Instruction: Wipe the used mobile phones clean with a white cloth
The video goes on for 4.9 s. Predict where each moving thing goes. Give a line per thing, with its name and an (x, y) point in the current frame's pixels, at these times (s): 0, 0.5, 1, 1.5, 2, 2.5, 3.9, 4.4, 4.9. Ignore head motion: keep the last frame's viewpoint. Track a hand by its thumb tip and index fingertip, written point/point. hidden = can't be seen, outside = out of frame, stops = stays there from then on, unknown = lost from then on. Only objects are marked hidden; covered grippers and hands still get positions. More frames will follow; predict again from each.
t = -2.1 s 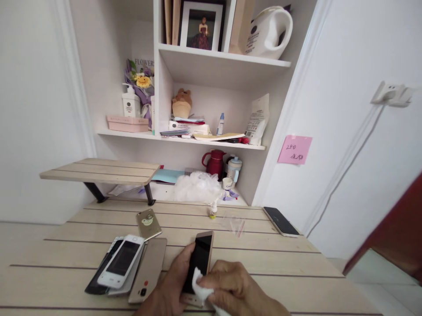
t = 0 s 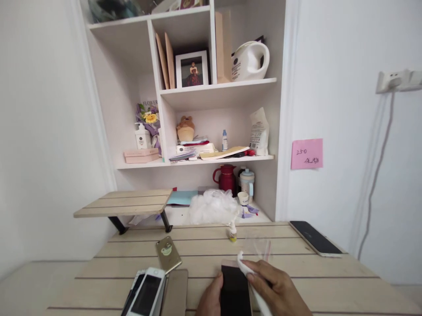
gold smartphone with black screen: (235, 292) (236, 297) (242, 301) (244, 299) (240, 296) (237, 293) (239, 310) (235, 302) (237, 304)
white cloth: (255, 288) (262, 304) (271, 310) (268, 309) (269, 303) (278, 304) outside outside outside
left hand: (229, 271)/(234, 267) (223, 267)/(253, 309) (232, 280)/(254, 312) (237, 285)/(256, 315) unknown
right hand: (248, 277)/(237, 265) (251, 266)/(242, 263) (254, 264)/(248, 280) (258, 272)/(253, 287) (255, 267)/(243, 268) (262, 262)/(265, 269) (256, 286)/(238, 269) (252, 301)/(233, 279) (251, 312)/(232, 296)

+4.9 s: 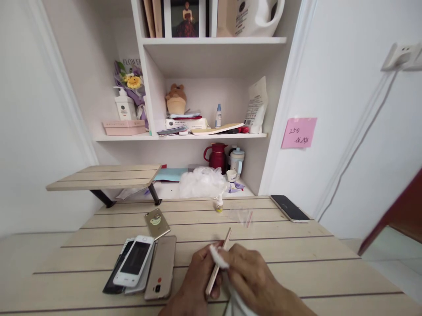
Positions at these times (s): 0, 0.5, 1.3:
white cloth: (234, 294) (241, 278) (240, 275)
right hand: (231, 268)/(215, 257) (235, 237)/(225, 240) (232, 237)/(225, 247)

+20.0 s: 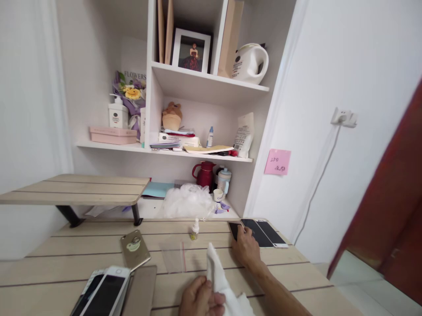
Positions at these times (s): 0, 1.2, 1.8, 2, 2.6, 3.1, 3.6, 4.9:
white cloth: (224, 285) hidden (209, 292) stops
gold keypad phone: (140, 292) (140, 292) (130, 315) (129, 312) (169, 277) (165, 236) (180, 240) (189, 243)
small spray bottle: (194, 230) (194, 230) (194, 234) (194, 232) (198, 228) (201, 239) (204, 255) (214, 246)
right hand: (235, 237)/(238, 231) (217, 238)/(216, 230) (194, 241)/(197, 233) (194, 241)/(197, 234) (193, 231)/(195, 230) (197, 253)/(208, 208) (203, 268)/(198, 217) (208, 254)/(205, 221)

